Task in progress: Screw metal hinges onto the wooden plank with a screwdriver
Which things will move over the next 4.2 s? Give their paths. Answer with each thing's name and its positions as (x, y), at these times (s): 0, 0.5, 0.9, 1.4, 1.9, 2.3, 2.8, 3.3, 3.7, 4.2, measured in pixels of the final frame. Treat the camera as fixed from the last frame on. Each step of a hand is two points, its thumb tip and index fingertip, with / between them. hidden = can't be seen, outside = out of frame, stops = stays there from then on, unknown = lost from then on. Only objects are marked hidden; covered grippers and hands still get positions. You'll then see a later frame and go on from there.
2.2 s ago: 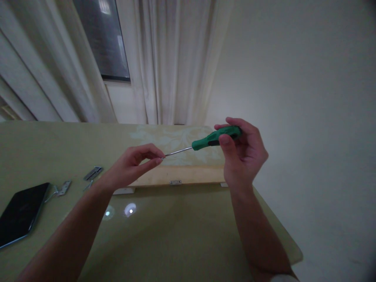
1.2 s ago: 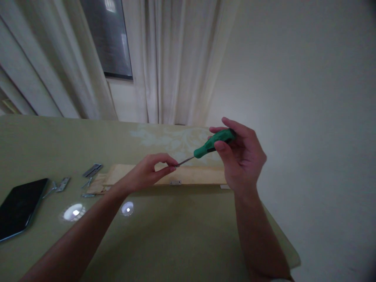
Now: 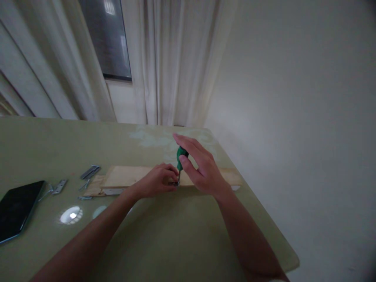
right hand: (178, 158)/(169, 139) (179, 152)/(176, 141) (178, 155)/(173, 144) (177, 159)/(170, 145) (176, 157)/(173, 143) (179, 154)/(176, 142) (180, 156)/(173, 138) (173, 160)/(170, 146) (178, 156)/(177, 149) (180, 157)/(178, 152)

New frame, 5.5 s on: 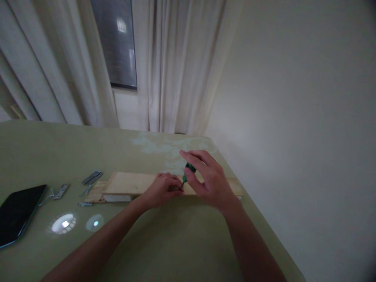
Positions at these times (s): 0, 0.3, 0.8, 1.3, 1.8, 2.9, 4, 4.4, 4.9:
right hand: (185, 169)/(179, 155) (186, 166)/(183, 154) (184, 167)/(177, 153) (182, 167)/(177, 151) (182, 168)/(177, 151) (181, 169)/(176, 158) (177, 170)/(177, 159) (178, 170)/(174, 157) (180, 169)/(172, 155)

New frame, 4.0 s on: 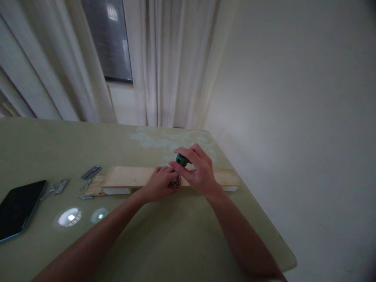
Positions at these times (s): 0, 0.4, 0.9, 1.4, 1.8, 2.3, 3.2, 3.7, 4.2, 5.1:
left hand: (174, 188)/(177, 184) (175, 188)/(177, 184) (175, 188)/(177, 184) (175, 188)/(177, 184) (176, 188)/(178, 184) (176, 188)/(177, 184) (177, 188)/(178, 185) (177, 187)/(177, 184) (180, 176)/(180, 179) (180, 177)/(181, 182)
right hand: (174, 162)/(174, 151) (175, 162)/(170, 150) (177, 161)/(169, 148) (176, 160)/(172, 146) (178, 160)/(173, 149) (175, 165)/(166, 146) (178, 159)/(177, 153) (177, 162)/(170, 146) (178, 156)/(178, 145) (176, 162)/(170, 150)

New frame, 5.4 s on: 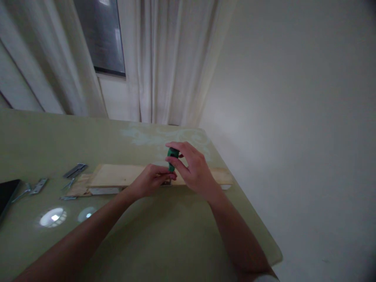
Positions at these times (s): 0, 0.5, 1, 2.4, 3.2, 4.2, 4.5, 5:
green-handled screwdriver: (172, 163) (174, 163) (171, 170) (165, 167) (198, 189) (198, 191) (200, 194) (199, 188)
small metal screw: hidden hidden (171, 183) (162, 184) (170, 183) stops
left hand: (173, 176)/(174, 181) (173, 177)/(173, 178) (160, 167)/(158, 168) (161, 166)/(156, 171) (160, 166)/(155, 170) (159, 167)/(152, 173) stops
right hand: (168, 159)/(164, 147) (169, 159)/(167, 149) (173, 174)/(170, 165) (168, 169)/(169, 163) (200, 194)/(204, 186) (202, 195)/(203, 193) (203, 196)/(205, 194) (201, 192)/(203, 189)

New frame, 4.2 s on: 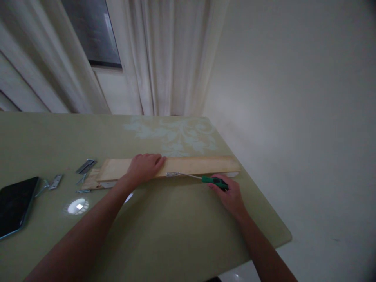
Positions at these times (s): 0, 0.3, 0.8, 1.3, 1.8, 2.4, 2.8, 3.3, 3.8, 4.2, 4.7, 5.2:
green-handled screwdriver: (205, 179) (207, 181) (205, 177) (207, 176) (204, 182) (204, 177) (204, 182) (204, 179) (210, 176) (192, 151) (178, 154) (172, 153)
right hand: (208, 183)/(210, 180) (210, 184)/(212, 181) (208, 180)/(209, 177) (209, 180)/(210, 178) (206, 184)/(208, 183) (207, 181)/(208, 179) (208, 185)/(209, 183) (208, 182)/(209, 181) (215, 178)/(215, 176) (189, 140)/(199, 144) (173, 142)/(177, 144) (164, 149)/(167, 144)

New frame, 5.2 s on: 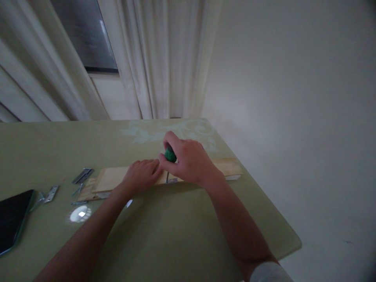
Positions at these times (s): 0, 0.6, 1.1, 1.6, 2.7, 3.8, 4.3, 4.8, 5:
green-handled screwdriver: (170, 160) (165, 161) (162, 157) (165, 159) (163, 158) (165, 159) stops
left hand: (161, 166)/(157, 170) (162, 179)/(165, 173) (163, 178)/(166, 173) (169, 176)/(171, 181) (169, 176)/(172, 176) stops
right hand: (160, 156)/(164, 151) (153, 157)/(159, 154) (154, 157)/(155, 154) (153, 158)/(153, 143) (153, 159)/(151, 141) (155, 156)/(145, 138) (156, 156)/(155, 143) (158, 155)/(150, 139) (158, 156)/(152, 137)

